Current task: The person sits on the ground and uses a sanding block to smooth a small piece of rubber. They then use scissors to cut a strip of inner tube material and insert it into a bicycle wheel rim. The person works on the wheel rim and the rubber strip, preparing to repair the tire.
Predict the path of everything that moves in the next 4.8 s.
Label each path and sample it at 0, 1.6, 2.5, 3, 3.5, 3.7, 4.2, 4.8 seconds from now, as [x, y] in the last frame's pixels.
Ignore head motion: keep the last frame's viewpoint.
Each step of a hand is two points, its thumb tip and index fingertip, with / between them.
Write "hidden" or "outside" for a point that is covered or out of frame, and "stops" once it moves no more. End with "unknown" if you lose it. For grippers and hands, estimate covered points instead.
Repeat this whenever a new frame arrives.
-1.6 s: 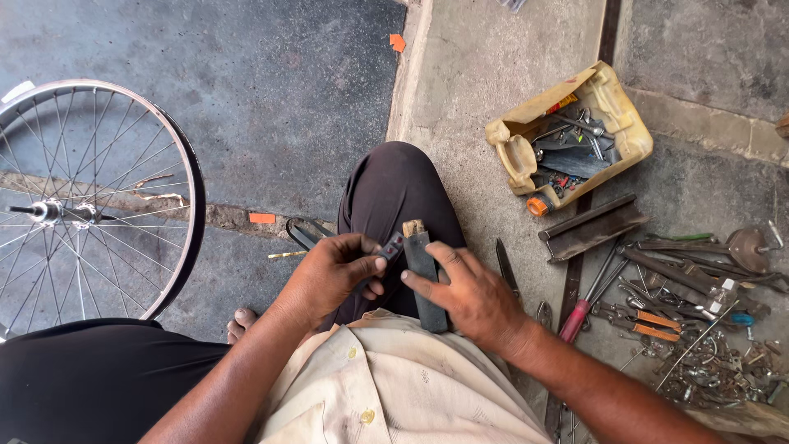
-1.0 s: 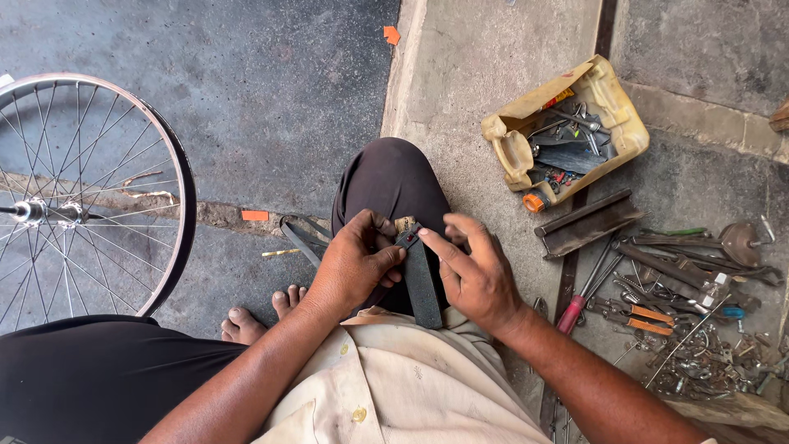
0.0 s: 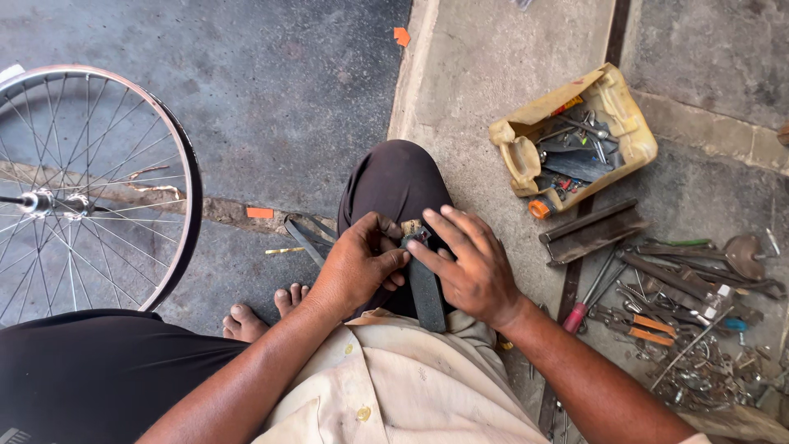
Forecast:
long black rubber inner tube strip: [413, 241] [268, 216] [398, 254] stops
left hand: [406, 252]/[397, 239] [372, 207]/[373, 195] [393, 264]/[384, 247] [396, 262]/[387, 246] stops
right hand: [442, 252]/[412, 239] [402, 205]/[391, 190] [432, 259]/[403, 247] [438, 257]/[408, 247] [441, 254]/[413, 244] [438, 255]/[406, 243] [446, 253]/[415, 242] [437, 254]/[409, 242]

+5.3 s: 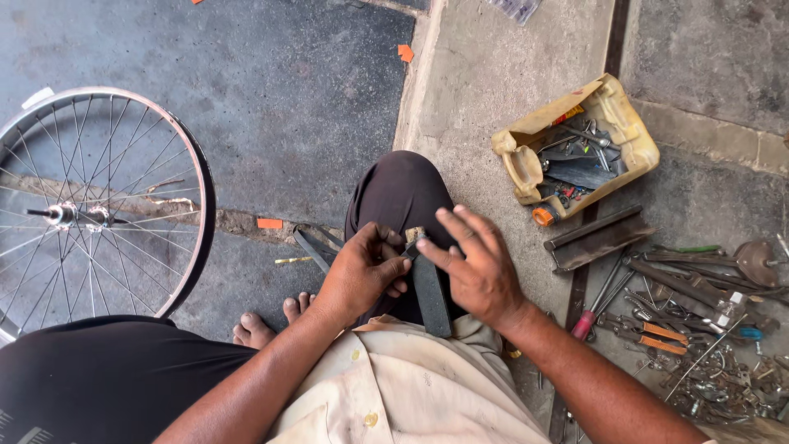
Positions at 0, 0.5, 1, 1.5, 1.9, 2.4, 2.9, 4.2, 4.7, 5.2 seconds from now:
dark sanding block with wooden core: [429, 286] [420, 266] [533, 214] hidden hidden hidden hidden hidden hidden hidden
long black rubber inner tube strip: [409, 250] [305, 237] [305, 188] [268, 137] [278, 110] [262, 124] [297, 110] [272, 135] [252, 146] [268, 148]
left hand: [408, 259]/[399, 245] [383, 249]/[383, 234] [282, 169]/[277, 161] [245, 124]/[241, 111] [254, 114]/[249, 108] [225, 105]/[222, 103] [268, 113]/[261, 110] [254, 118]/[250, 113] [229, 114]/[222, 108] [242, 123]/[235, 116]
right hand: [449, 250]/[419, 238] [411, 289]/[436, 218] [531, 237]/[538, 191] [282, 208]/[271, 182] [294, 192]/[282, 164] [301, 184]/[288, 151] [296, 185]/[283, 147] [292, 207]/[293, 173] [284, 218]/[271, 181] [265, 222]/[267, 183]

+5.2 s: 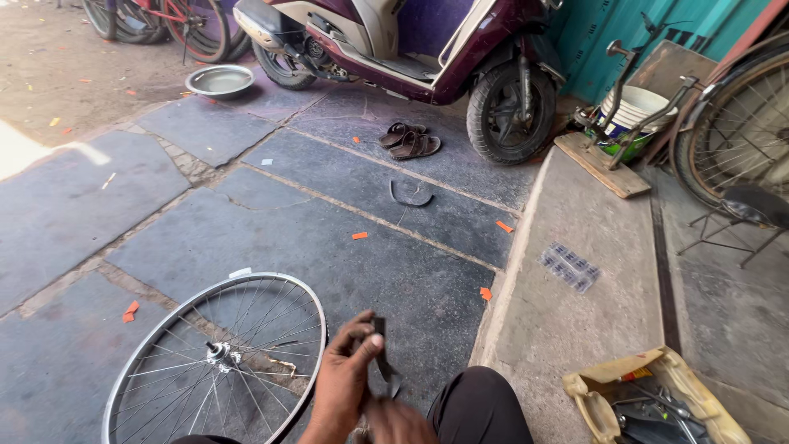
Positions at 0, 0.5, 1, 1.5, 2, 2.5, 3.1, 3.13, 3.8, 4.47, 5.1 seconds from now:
long black rubber inner tube strip: [382, 358] [377, 359] [377, 351] [396, 337] [382, 357] [390, 341] [399, 332] [399, 332] [393, 333] [366, 372] [380, 384]
left hand: [377, 338]/[372, 332] [377, 337]/[372, 331] [372, 333]/[367, 326] [391, 336]/[386, 332] [381, 335]/[378, 332] [385, 333]/[381, 330] [392, 338]/[387, 333] [395, 339]/[391, 333] [388, 336]/[383, 331] [361, 329]/[356, 324] [363, 332]/[359, 328]
right hand: [359, 418]/[367, 385] [365, 426]/[373, 377] [364, 426]/[366, 369] [375, 403]/[374, 352] [378, 409]/[376, 357] [371, 415]/[369, 362] [380, 407]/[390, 374] [380, 403]/[392, 374] [378, 418]/[383, 362] [390, 437]/[377, 420] [460, 331]/[460, 325]

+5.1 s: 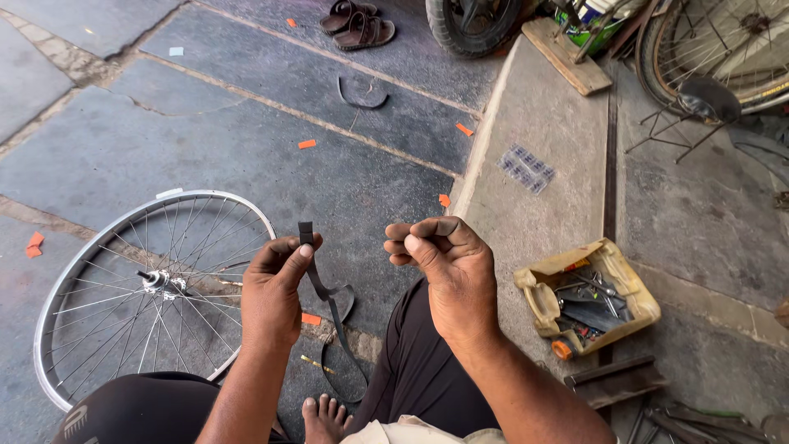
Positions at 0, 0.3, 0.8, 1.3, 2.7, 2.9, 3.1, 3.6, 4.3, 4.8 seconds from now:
long black rubber inner tube strip: [330, 302] [330, 300] [335, 319] [402, 352] [408, 364] [411, 362] [410, 360] [403, 350] [381, 325] [369, 319]
left hand: [307, 251]/[303, 247] [309, 254]/[305, 249] [340, 286]/[336, 280] [380, 380]/[359, 368] [386, 387]/[362, 378] [388, 385]/[370, 372] [386, 385]/[368, 369] [381, 372]/[363, 356] [350, 320]/[356, 304] [357, 328]/[369, 317]
right hand: [412, 240]/[412, 234] [402, 258]/[407, 259] [388, 363]/[387, 362] [407, 325]/[403, 307] [398, 380]/[387, 351] [403, 375]/[389, 348] [401, 376]/[388, 347] [393, 366]/[390, 339] [404, 307]/[401, 304] [381, 320]/[385, 312]

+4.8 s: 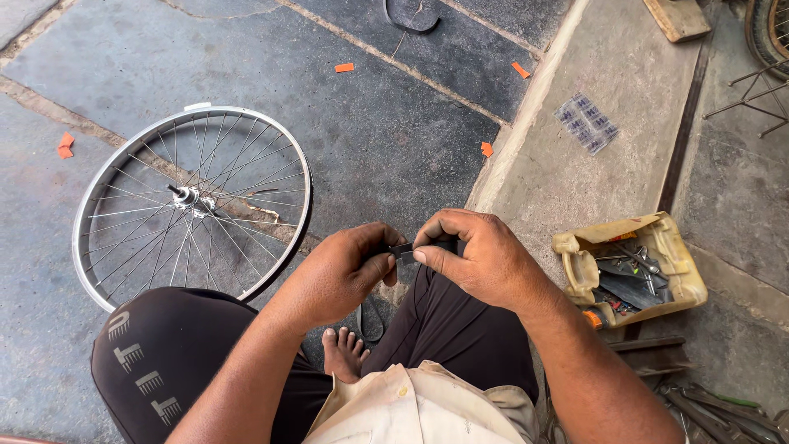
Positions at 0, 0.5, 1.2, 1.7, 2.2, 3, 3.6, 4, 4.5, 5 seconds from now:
dark sanding block with wooden core: hidden hidden hidden hidden [560, 358] [562, 373] [562, 373] hidden hidden hidden
long black rubber inner tube strip: [404, 252] [406, 255] [401, 275] [376, 269] [364, 231] [390, 214] [342, 219] [344, 233] [329, 239] [315, 192]
brass-handled scissors: hidden hidden hidden [548, 405] [548, 405] [535, 378] [548, 241] [434, 170] [412, 178] [427, 161]
left hand: [390, 259]/[403, 250] [390, 263]/[404, 253] [408, 265]/[402, 267] [368, 227]/[365, 233] [344, 160]/[346, 165] [361, 183]/[359, 179] [309, 202]/[310, 197] [317, 270]/[315, 266] [235, 259]/[232, 259] unknown
right hand: [418, 255]/[421, 247] [416, 254]/[420, 246] [412, 259]/[424, 235] [523, 277]/[533, 259] [561, 374]/[583, 363] [536, 387]/[546, 387] [542, 256]/[543, 254] [428, 199]/[425, 188] [410, 193]/[413, 198] [422, 174]/[421, 183]

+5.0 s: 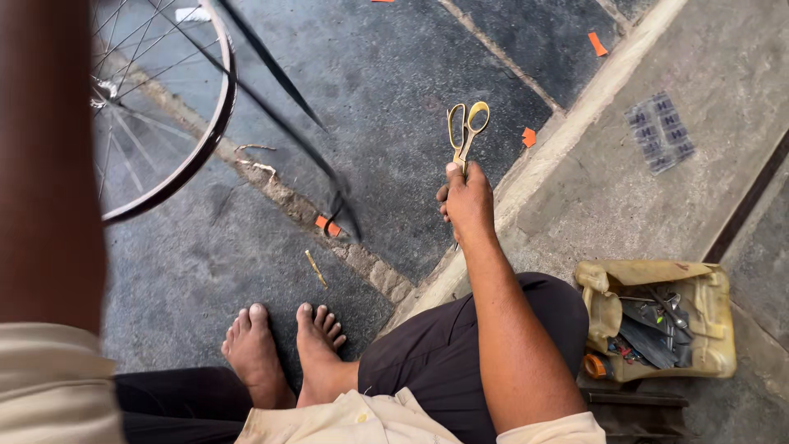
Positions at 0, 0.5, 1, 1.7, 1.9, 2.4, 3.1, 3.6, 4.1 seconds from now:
long black rubber inner tube strip: [313, 146] [302, 78] [324, 109] [309, 123] [299, 110] [335, 116] [342, 117] stops
brass-handled scissors: [461, 154] [463, 147] [434, 156] [410, 155] [408, 150] [409, 153] [390, 161] [386, 159] [385, 166]
right hand: [450, 164]/[446, 175] [450, 161]/[449, 172] [427, 175]/[434, 179] [408, 176]/[415, 180] [406, 174]/[414, 178] [405, 173]/[413, 176] [395, 184]/[405, 183] stops

